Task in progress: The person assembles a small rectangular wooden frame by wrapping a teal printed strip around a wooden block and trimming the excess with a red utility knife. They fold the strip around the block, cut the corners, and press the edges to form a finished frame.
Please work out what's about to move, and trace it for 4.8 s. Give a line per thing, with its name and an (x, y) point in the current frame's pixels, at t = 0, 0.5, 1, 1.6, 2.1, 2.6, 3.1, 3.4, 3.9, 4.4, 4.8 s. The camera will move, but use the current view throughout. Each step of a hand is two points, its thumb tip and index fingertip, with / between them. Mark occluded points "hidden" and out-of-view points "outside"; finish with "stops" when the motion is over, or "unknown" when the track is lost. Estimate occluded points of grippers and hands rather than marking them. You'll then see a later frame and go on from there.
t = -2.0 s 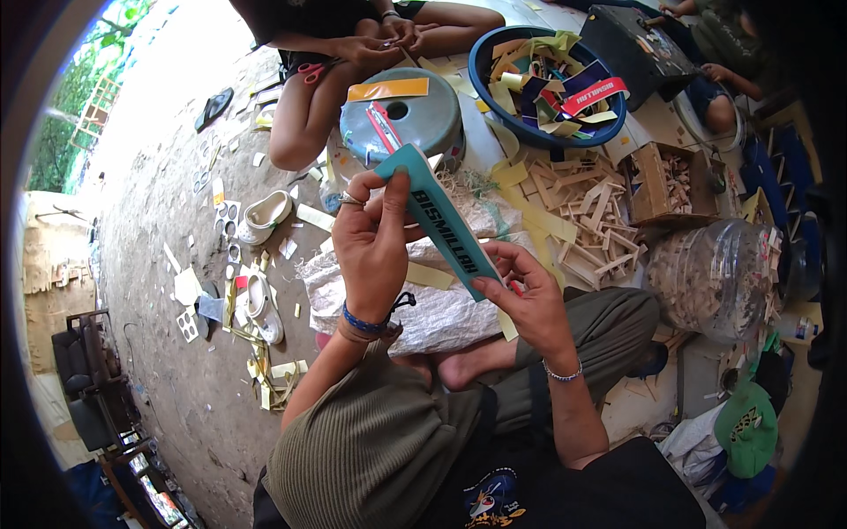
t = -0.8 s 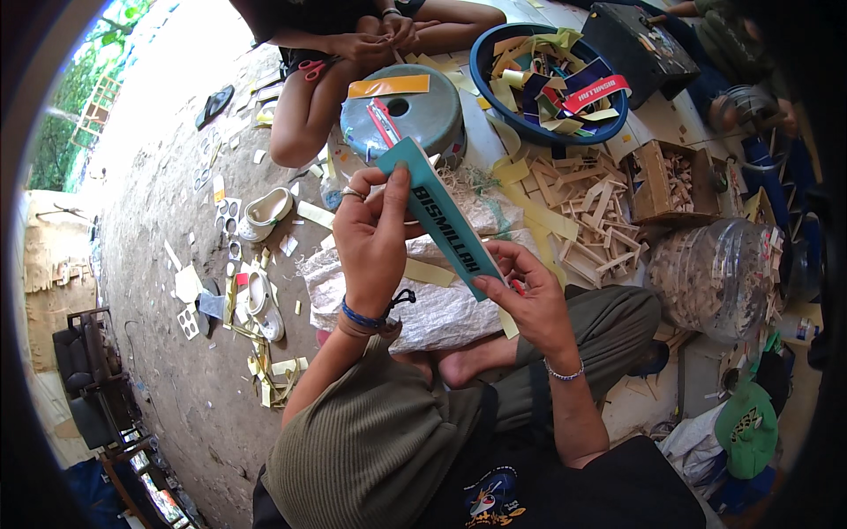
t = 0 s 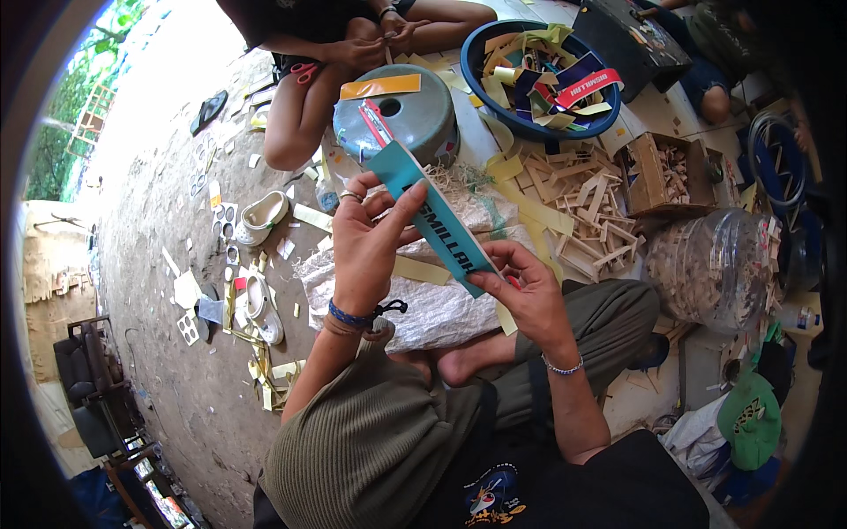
wooden frame with teal printed strip: (435, 222) (420, 233) (449, 246) (447, 236) (452, 228) (454, 231) (437, 232) (442, 213) (489, 231) (496, 226) (501, 230)
left hand: (418, 191)/(395, 175) (399, 189)/(372, 164) (445, 212)/(423, 173) (452, 225)/(411, 175) (455, 219)/(450, 210) (455, 218)/(449, 215) (437, 209)/(430, 211) (443, 218)/(441, 210) (479, 254)/(483, 230) (470, 281)/(466, 225) (466, 288)/(465, 237)
right hand: (476, 280)/(477, 253) (503, 263)/(493, 240) (454, 266)/(459, 238) (451, 254)/(449, 242) (455, 244)/(458, 240) (456, 246)/(462, 242) (449, 279)/(451, 242) (449, 279)/(464, 237) (517, 198)/(523, 181) (539, 177)/(532, 175) (555, 182)/(541, 179)

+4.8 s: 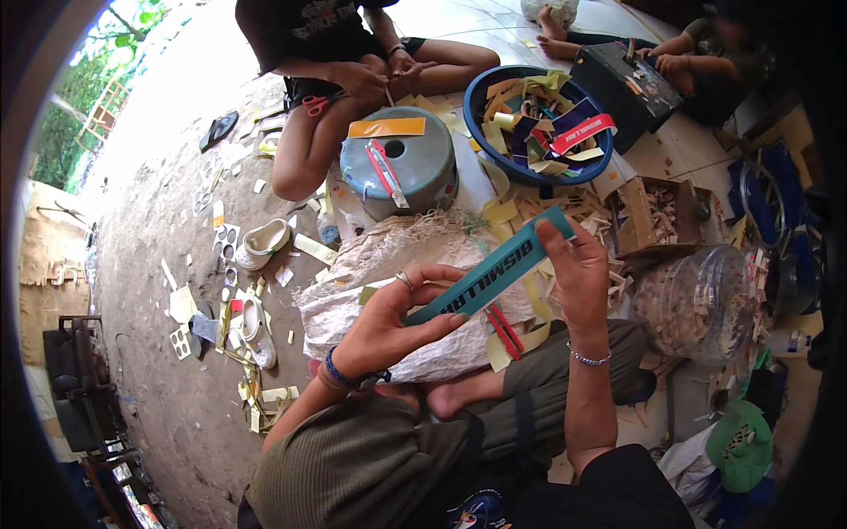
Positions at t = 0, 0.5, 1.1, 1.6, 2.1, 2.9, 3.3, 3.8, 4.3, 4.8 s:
wooden frame with teal printed strip: (492, 272) (491, 274) (493, 289) (492, 296) (465, 301) (496, 313) (493, 323) (471, 286) (445, 271) (430, 269)
left hand: (458, 325)/(459, 277) (455, 322)/(462, 286) (454, 346)/(470, 292) (444, 350)/(466, 299) (370, 310)/(421, 276) (431, 286)/(439, 255) (429, 289)/(429, 258) (412, 265)/(384, 224) (462, 289)/(468, 282) (436, 278)/(440, 271)
right hand: (544, 229)/(532, 225) (536, 236)/(522, 229) (543, 236)/(525, 237) (545, 240)/(517, 246) (550, 304)/(530, 276) (552, 345)/(550, 295) (553, 362)/(547, 317) (534, 345)/(524, 334) (497, 349)/(493, 316) (500, 329)/(484, 314)

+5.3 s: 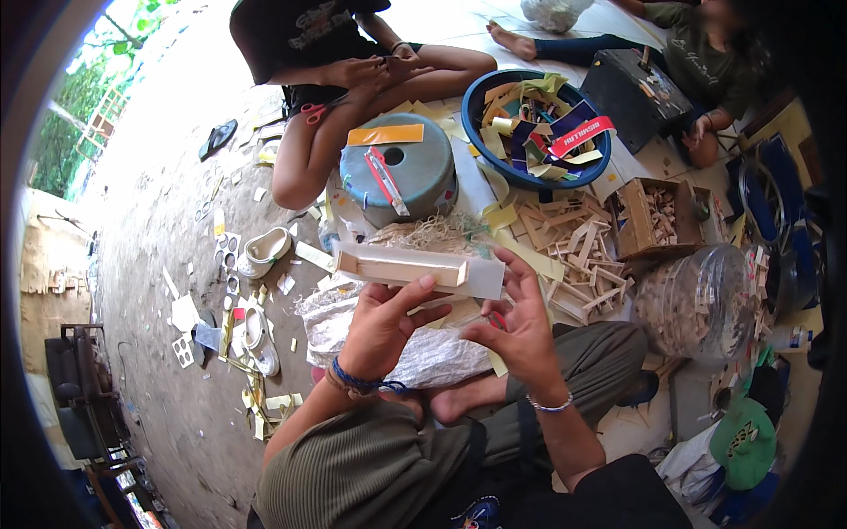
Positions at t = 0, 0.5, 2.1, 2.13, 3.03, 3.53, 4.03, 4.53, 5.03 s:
wooden frame with teal printed strip: (417, 271) (456, 277) (441, 337) (444, 337) (450, 347) (452, 346) (451, 348) (457, 350) (456, 375)
red utility knife: (496, 321) hidden (540, 310) (541, 312) (520, 334) stops
left hand: (423, 282)/(426, 263) (456, 390)/(466, 376) (452, 298)/(458, 301) (454, 299)/(461, 303) (465, 316)/(473, 315) (470, 321)/(474, 313) (475, 323)/(476, 316) (471, 324)/(472, 302) (462, 330)/(461, 302)
right hand: (461, 330)/(496, 248) (470, 270)/(501, 232) (530, 327)/(540, 306) (526, 331)/(536, 308) (500, 344)/(512, 314) (492, 349)/(511, 314) (494, 346)/(511, 311) stops

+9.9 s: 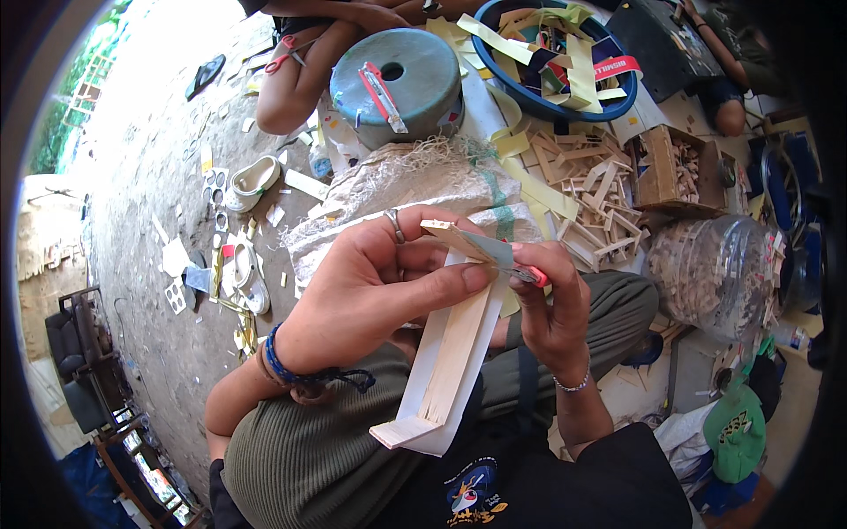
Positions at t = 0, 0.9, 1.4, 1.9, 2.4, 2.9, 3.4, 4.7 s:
wooden frame with teal printed strip: (453, 339) (452, 346) (448, 347) (444, 346) (444, 353) (453, 304) (455, 253) (452, 227)
red utility knife: (528, 275) (526, 275) (522, 275) (521, 274) (517, 277) (546, 257) (509, 265) (523, 328)
left hand: (474, 276)/(478, 226) (475, 278)/(478, 239) (464, 284)/(469, 244) (460, 284)/(463, 244) (466, 293)/(472, 246) (451, 254)/(443, 200) (452, 251)/(439, 197) (460, 234)/(444, 221)
right hand: (510, 277)/(517, 249) (503, 278)/(512, 253) (499, 278)/(507, 252) (502, 275)/(508, 255) (498, 279)/(502, 259) (505, 285)/(515, 242) (467, 284)/(460, 276) (467, 337)/(489, 276)

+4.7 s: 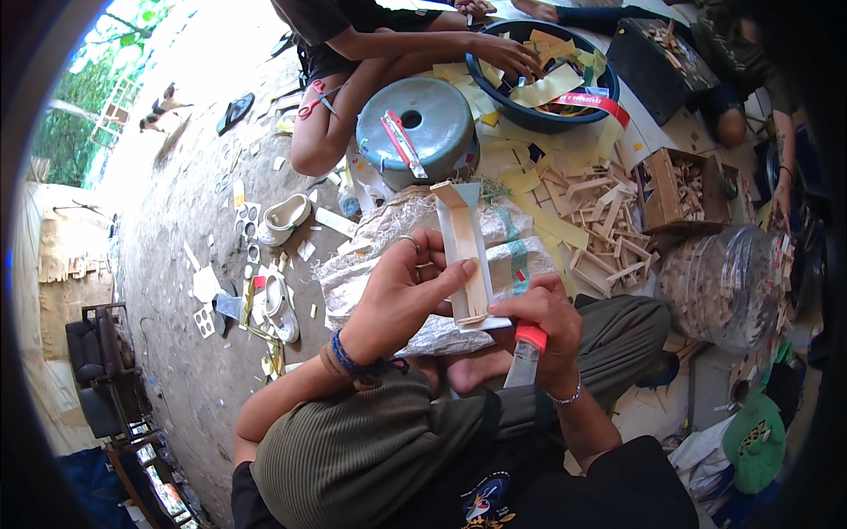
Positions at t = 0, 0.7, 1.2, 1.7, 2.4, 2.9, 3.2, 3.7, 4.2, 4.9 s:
wooden frame with teal printed strip: (464, 258) (481, 257) (478, 255) (466, 251) (438, 216) (462, 209) (433, 179) (430, 260) (442, 274) (451, 280)
red utility knife: (528, 344) (525, 347) (517, 347) (491, 340) (605, 277) (673, 314) (557, 297) (552, 359) (488, 362) (483, 367)
left hand: (472, 264)/(459, 254) (483, 292)/(476, 248) (482, 294)/(466, 255) (462, 293)/(452, 249) (436, 248)/(428, 204) (448, 271)/(451, 214) (428, 303)/(430, 233) (420, 322)/(429, 254) (425, 335)/(436, 278) (432, 339)/(446, 281)
right hand: (479, 353)/(497, 299) (482, 355)/(487, 310) (484, 366)/(489, 315) (474, 341)/(473, 318) (535, 354)/(553, 229) (693, 509)/(535, 201) (678, 333)/(434, 199) (533, 368)/(530, 329) (469, 362)/(479, 337) (470, 365)/(478, 337)

